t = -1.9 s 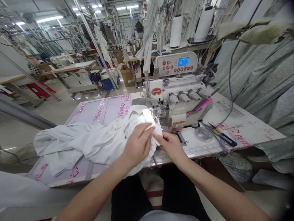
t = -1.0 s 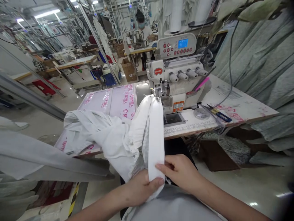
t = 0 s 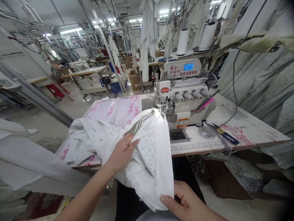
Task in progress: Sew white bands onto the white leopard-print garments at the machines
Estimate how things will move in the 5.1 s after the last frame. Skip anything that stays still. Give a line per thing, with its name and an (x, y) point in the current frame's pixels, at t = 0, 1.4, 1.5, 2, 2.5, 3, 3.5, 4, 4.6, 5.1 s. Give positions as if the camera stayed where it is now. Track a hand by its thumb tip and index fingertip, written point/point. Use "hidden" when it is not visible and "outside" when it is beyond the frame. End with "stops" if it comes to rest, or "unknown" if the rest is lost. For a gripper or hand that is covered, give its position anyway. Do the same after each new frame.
white leopard-print garment with band: (129, 147) (127, 134) (126, 138) (126, 155) (126, 156) (128, 150) (128, 141) (123, 129) (125, 134) (127, 152)
left hand: (137, 139)/(138, 145) (159, 143)/(158, 147) (163, 174)/(156, 182) (163, 200)/(163, 212) (162, 188)/(163, 191) (136, 141)/(139, 141) (135, 126)/(135, 123) (136, 105)/(138, 105) (159, 147)/(152, 151) (165, 204)/(162, 208)
right hand: (164, 199)/(167, 209) (162, 130)/(164, 134) (162, 141)/(164, 146) (164, 185)/(169, 200) (163, 193)/(168, 208) (167, 195)/(175, 211) (165, 173)/(167, 185) (162, 141)/(166, 150) (163, 131)/(164, 137) (163, 191)/(164, 202)

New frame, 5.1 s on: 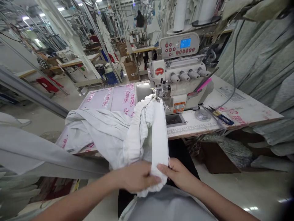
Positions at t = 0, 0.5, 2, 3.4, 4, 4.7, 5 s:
white leopard-print garment with band: (123, 136) (126, 133) (128, 135) (123, 118) (117, 108) (119, 112) (115, 114)
left hand: (160, 177)/(158, 181) (136, 124)/(136, 130) (163, 195)/(168, 189) (137, 108)/(135, 112) (135, 94)/(134, 92) (149, 112)/(144, 106) (148, 127)/(147, 120)
right hand: (158, 167)/(159, 177) (160, 166)/(159, 176) (158, 179)/(163, 190) (160, 145)/(165, 154) (157, 116)/(157, 123) (158, 99)/(162, 102) (156, 114)/(159, 121)

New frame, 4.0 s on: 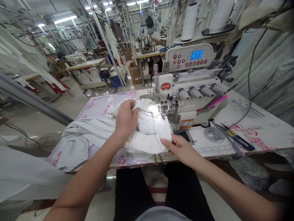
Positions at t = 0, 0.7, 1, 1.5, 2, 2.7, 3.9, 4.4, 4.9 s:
white leopard-print garment with band: (115, 130) (117, 134) (113, 134) (110, 130) (122, 162) (128, 171) (121, 146) (119, 138) (124, 166)
left hand: (137, 113)/(136, 110) (152, 135)/(147, 124) (150, 150)/(150, 140) (157, 138)/(152, 131) outside (87, 141)/(89, 136) (131, 120)/(131, 124) (158, 147)/(155, 144) unknown
right hand: (162, 141)/(162, 147) (164, 121)/(169, 126) (160, 138)/(164, 145) (160, 134)/(165, 141) (162, 171)/(167, 182) outside (164, 175)/(172, 186) (162, 143)/(163, 150) outside

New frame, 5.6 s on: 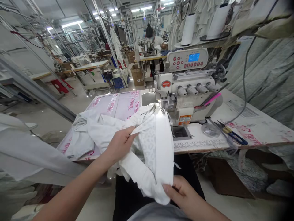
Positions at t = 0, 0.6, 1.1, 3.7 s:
white leopard-print garment with band: (126, 142) (121, 128) (118, 123) hidden
left hand: (136, 132)/(132, 139) (134, 104)/(138, 104) (155, 130)/(161, 117) unknown
right hand: (163, 185)/(164, 198) (162, 136)/(163, 144) (168, 127)/(165, 134) unknown

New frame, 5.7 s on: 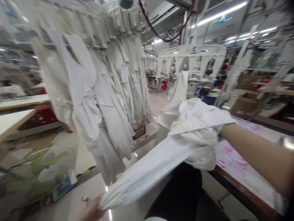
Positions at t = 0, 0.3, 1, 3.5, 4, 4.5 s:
white leopard-print garment with band: hidden hidden (156, 121) (253, 27) stops
white leopard-print garment with band: hidden hidden hidden (196, 130) outside (291, 149)

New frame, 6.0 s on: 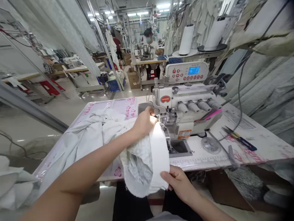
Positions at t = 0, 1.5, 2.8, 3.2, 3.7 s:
white leopard-print garment with band: (108, 147) (110, 140) (107, 183) (110, 183) (110, 165)
left hand: (153, 118)/(155, 114) (150, 124)/(146, 122) (151, 169)/(146, 160) (129, 154)/(130, 160) (130, 125)/(129, 133)
right hand: (162, 173)/(164, 182) (162, 141)/(166, 151) outside outside (163, 191)/(169, 201)

